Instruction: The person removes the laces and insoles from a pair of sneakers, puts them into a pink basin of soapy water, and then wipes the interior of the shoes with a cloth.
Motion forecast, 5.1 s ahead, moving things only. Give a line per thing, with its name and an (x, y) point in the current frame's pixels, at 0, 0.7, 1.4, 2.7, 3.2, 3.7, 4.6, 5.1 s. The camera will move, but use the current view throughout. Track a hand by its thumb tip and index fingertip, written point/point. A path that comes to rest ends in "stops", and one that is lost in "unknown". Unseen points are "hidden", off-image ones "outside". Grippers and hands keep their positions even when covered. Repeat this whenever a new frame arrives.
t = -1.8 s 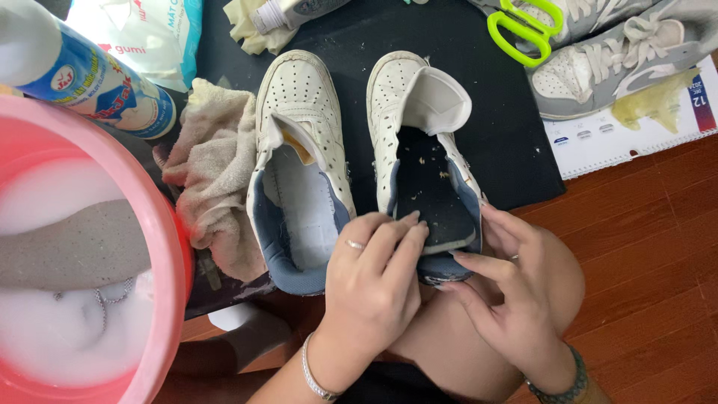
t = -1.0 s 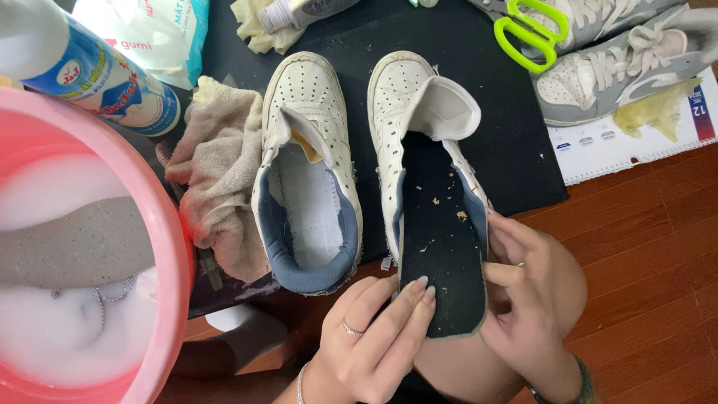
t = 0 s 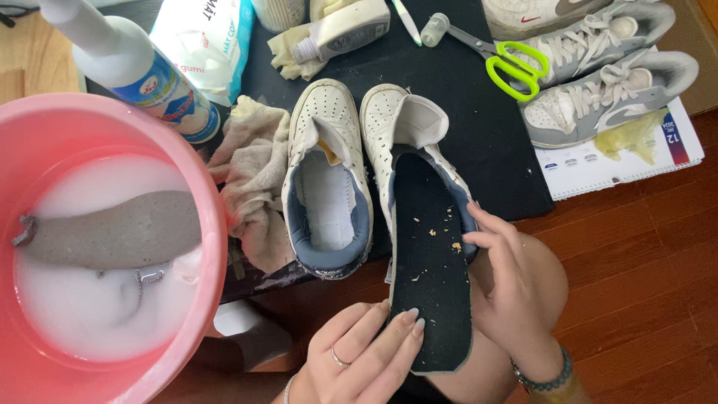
gray and black insole: (430, 260) (428, 315) outside (57, 281) (80, 272) (103, 268) (38, 274) (94, 254)
white sneaker with blue lining: (409, 166) (395, 177) (308, 240) stops
left hand: (408, 333)/(417, 326) (379, 379)/(400, 399) outside outside (12, 280)/(8, 276) (30, 269)/(39, 252) outside (73, 212)/(60, 195)

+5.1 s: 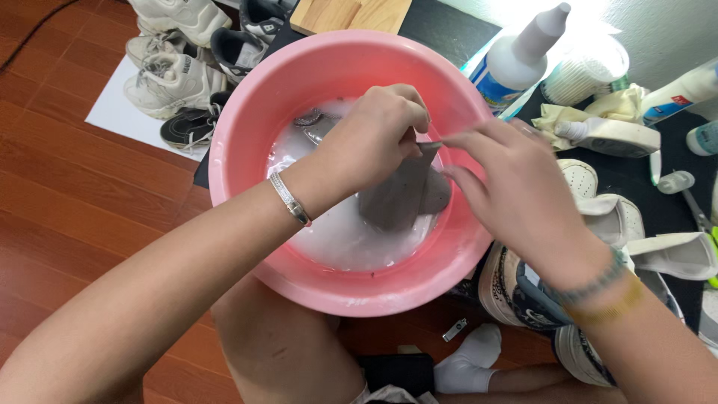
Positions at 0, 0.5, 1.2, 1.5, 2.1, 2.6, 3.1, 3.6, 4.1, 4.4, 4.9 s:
gray and black insole: (396, 185) (387, 200) (367, 199) (329, 185) (347, 224) (355, 206) (337, 188) (347, 187) (345, 171) stops
left hand: (412, 148)/(424, 134) (407, 149)/(402, 151) (388, 137)/(379, 134) (324, 127)/(319, 123) (341, 120)/(370, 104) (292, 140)/(323, 104) (252, 159)/(277, 120) (238, 195)/(267, 162) (236, 205)/(271, 171) (295, 315)/(326, 286) (516, 369)/(564, 343)
right hand: (444, 168)/(444, 142) (423, 160)/(423, 156) (405, 136)/(406, 134) (342, 126)/(343, 125) (377, 117)/(388, 115) (367, 112)/(361, 94) (361, 100)/(337, 96) (366, 117)/(342, 120) (361, 93)/(337, 83) (472, 130)/(486, 107) outside

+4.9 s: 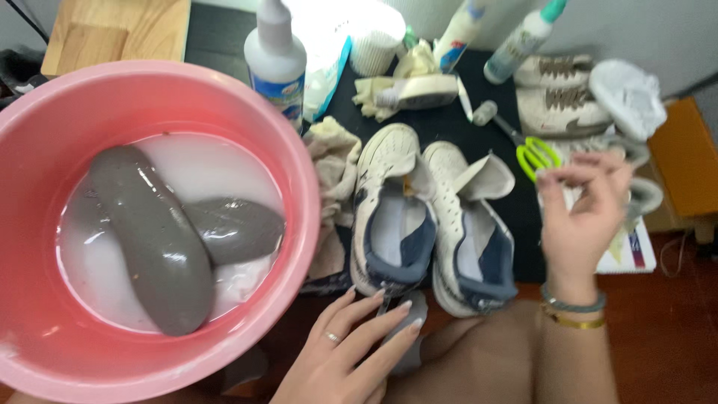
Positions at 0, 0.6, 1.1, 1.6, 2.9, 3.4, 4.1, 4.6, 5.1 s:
white sneaker with blue lining and yellow tag: (393, 211) (409, 199) (412, 204) (408, 200) (409, 199) (448, 151) (410, 210) (425, 205) (419, 198)
left hand: (387, 363)/(412, 323) (434, 286)/(417, 275) (435, 286)/(420, 280) (431, 283)/(415, 277) (425, 208)/(428, 207) (551, 166)/(561, 164) (412, 216)/(412, 220) (414, 192)/(430, 176) (408, 173)/(419, 155)
right hand: (538, 173)/(554, 173) (502, 171)/(501, 126) (408, 145)/(397, 151) (666, 124)/(650, 126) (531, 145)/(533, 162) (504, 151)/(490, 175) (544, 160)/(545, 129) (502, 159)/(498, 158) (497, 169)/(495, 167)

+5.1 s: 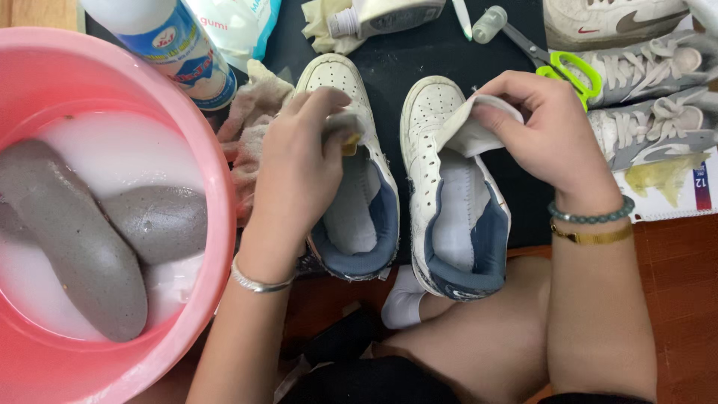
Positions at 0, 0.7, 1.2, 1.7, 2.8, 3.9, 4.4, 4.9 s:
white sneaker with blue lining: (454, 189) (459, 186) (465, 182) (463, 176) (449, 199) (429, 174) (455, 177) (457, 175)
white sneaker with blue lining and yellow tag: (350, 168) (356, 191) (374, 171) (374, 171) (360, 206) (353, 223) (346, 218) (346, 218)
left hand: (336, 134)/(344, 108) (352, 107)/(338, 91) (441, 126)/(446, 63) (422, 157)/(442, 152) (340, 146)/(329, 118) (318, 137)/(314, 126) (447, 142)/(441, 95) (425, 129)/(433, 95)
right hand: (469, 109)/(469, 105) (482, 84)/(474, 97) (466, 84)/(453, 103) (460, 161)/(455, 153) (473, 104)/(467, 86) (419, 205)/(390, 178) (486, 122)/(476, 127) (470, 133)/(495, 92)

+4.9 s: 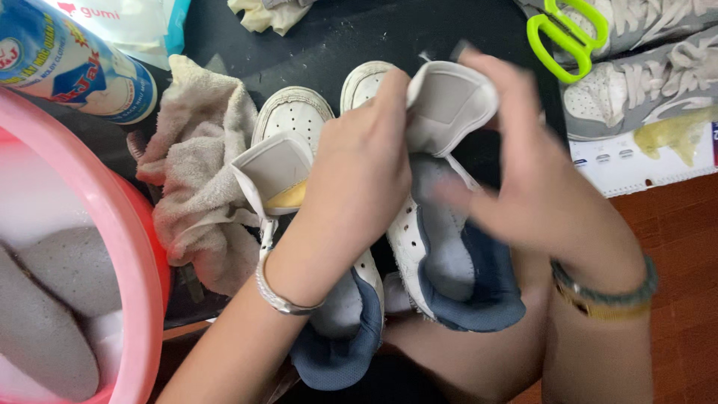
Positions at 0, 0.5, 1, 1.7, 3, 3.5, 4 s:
white sneaker with blue lining: (438, 196) (479, 221) (524, 182) (454, 250) stops
white sneaker with blue lining and yellow tag: (314, 236) (314, 236) (322, 243) (292, 176) (334, 230) (325, 236) (361, 235)
small white cleaner bottle with gray label: outside outside outside outside outside (428, 133) (527, 126)
left hand: (396, 133)/(401, 90) (408, 140)/(404, 117) (295, 236)/(244, 146) (280, 219)/(288, 191) (262, 255)/(259, 265) (244, 346)/(259, 316) outside/(314, 382)
right hand: (453, 141)/(486, 79) (501, 170)/(494, 127) (561, 149)/(578, 126) (331, 287)/(340, 179) outside (485, 190)/(475, 137) (632, 178)/(570, 140)

